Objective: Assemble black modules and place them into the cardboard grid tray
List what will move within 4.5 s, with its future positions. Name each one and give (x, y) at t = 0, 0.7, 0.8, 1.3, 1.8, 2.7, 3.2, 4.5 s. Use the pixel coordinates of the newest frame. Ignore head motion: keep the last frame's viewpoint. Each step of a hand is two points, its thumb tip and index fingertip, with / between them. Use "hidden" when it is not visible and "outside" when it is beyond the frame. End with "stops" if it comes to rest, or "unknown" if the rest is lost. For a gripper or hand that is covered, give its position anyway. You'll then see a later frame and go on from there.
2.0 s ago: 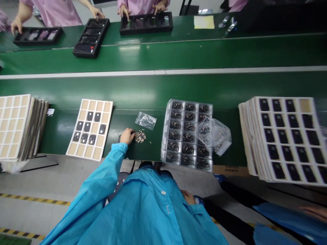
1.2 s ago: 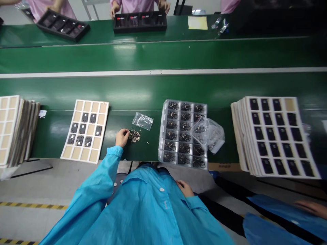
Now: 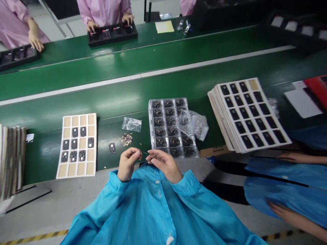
black module with a pale square patch: (112, 148) (112, 148) (111, 149) (113, 148) (113, 150) (123, 161) (125, 176) (122, 189)
left hand: (140, 152)/(139, 155) (122, 150)/(120, 148) (115, 151)/(110, 147) (114, 152)/(110, 149) (115, 154)/(112, 150) (121, 164)/(124, 155) (123, 184)/(127, 170) (117, 183)/(123, 171)
right hand: (152, 159)/(147, 153) (161, 155)/(159, 156) (161, 155)/(159, 156) (145, 156)/(146, 156) (137, 147)/(137, 147) (132, 162)/(128, 149) (135, 168)/(131, 168) (131, 178)/(126, 171)

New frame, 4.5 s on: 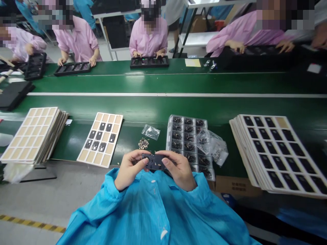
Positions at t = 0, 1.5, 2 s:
left hand: (149, 159)/(150, 155) (146, 166)/(145, 155) (145, 166)/(142, 149)
right hand: (162, 158)/(154, 155) (159, 164)/(159, 153) (159, 165)/(161, 150)

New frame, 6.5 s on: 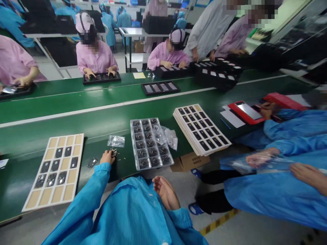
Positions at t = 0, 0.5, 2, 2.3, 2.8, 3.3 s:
large clear zip bag of small metal parts: (166, 137) (166, 137) (193, 121) (211, 105) (199, 116) (173, 129)
left hand: (113, 157)/(113, 151) (118, 169)/(119, 167) (113, 173)/(114, 173) (148, 160)/(145, 145) (156, 157)/(157, 153) (119, 177)/(120, 176)
right hand: (160, 178)/(157, 178) (152, 173)/(153, 170) (204, 117)/(200, 119) (238, 95)/(233, 101) (243, 87)/(230, 96) (189, 115)/(192, 119)

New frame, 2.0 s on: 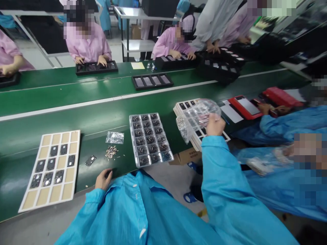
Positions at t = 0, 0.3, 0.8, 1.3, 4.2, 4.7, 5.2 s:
black module with gold contacts: (71, 161) (71, 161) (71, 161) (71, 161) (60, 162) (117, 168) (124, 172)
large clear zip bag of small metal parts: (198, 118) (230, 105) (219, 122) (175, 130) (169, 134) stops
left hand: (112, 171)/(112, 170) (149, 160)/(145, 144) (162, 162)/(160, 155) (118, 176)/(119, 173) (68, 163)/(68, 165) (108, 172)/(111, 175) (116, 173)/(116, 181)
right hand: (208, 114)/(203, 116) (262, 93)/(252, 99) (282, 85)/(256, 95) (197, 113)/(198, 117) unknown

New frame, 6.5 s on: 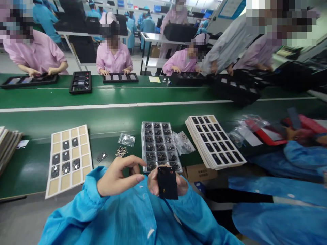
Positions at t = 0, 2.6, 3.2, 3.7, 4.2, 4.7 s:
black module with gold contacts: (168, 182) (175, 194) (159, 188) (181, 198) (185, 206) (107, 164)
left hand: (145, 175)/(146, 168) (152, 190)/(158, 197) (146, 186)/(148, 193) unknown

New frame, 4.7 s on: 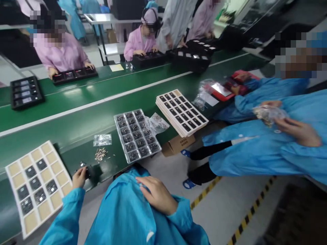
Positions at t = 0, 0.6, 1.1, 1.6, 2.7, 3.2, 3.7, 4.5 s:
black module with gold contacts: (87, 174) (136, 172) (138, 180) (136, 179) (136, 175) (132, 179) (126, 185) (137, 182)
left hand: (91, 162)/(89, 167) (129, 169)/(130, 170) (108, 160)/(108, 159) (110, 155)/(110, 157) unknown
right hand: (141, 187)/(134, 178) (142, 176)/(137, 172) (144, 181)/(141, 180) (143, 181)/(139, 180) (142, 180)/(136, 173) (141, 181)/(135, 177) (137, 183)/(130, 182) (142, 182)/(140, 181)

